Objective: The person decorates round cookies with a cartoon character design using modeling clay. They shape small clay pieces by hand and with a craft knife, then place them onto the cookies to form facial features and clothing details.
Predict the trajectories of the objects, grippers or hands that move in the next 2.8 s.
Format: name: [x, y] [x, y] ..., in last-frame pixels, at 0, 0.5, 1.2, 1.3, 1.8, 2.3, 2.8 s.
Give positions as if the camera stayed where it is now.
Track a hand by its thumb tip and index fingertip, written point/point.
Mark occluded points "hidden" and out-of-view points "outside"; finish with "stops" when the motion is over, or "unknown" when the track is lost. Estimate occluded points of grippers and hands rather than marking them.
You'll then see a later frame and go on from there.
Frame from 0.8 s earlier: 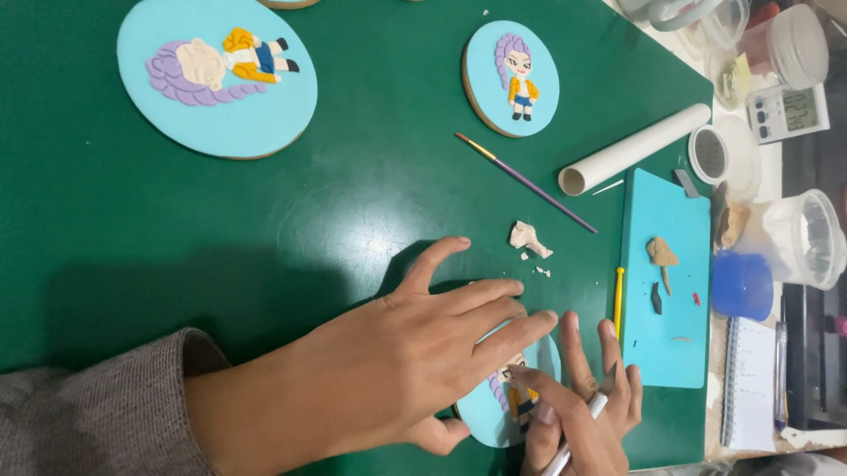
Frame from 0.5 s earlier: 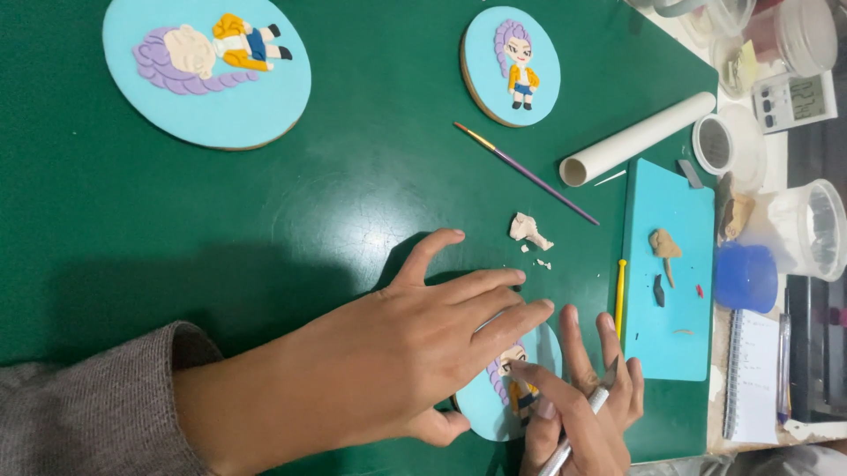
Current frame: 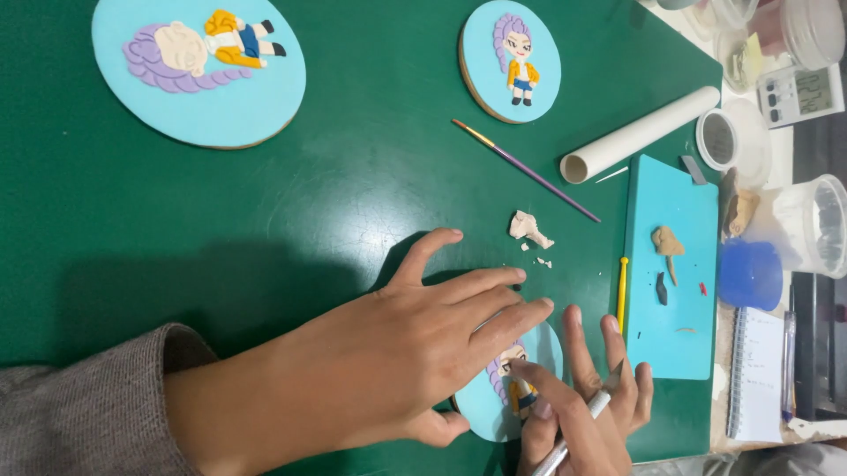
silver craft knife: [562, 448] [565, 448] [568, 451] [574, 454] [569, 453] [640, 434] [613, 401]
left hand: [452, 422]/[537, 312] [454, 417]/[537, 311] [454, 414]/[537, 311] [455, 416]/[536, 312] [455, 409]/[534, 312] [460, 417]/[535, 317] [463, 427]/[518, 362]
right hand: [547, 398]/[513, 366] [549, 399]/[506, 374] [551, 405]/[509, 380] [556, 401]/[514, 371] [551, 406]/[508, 377] [672, 363]/[642, 344] [599, 349]/[623, 330]

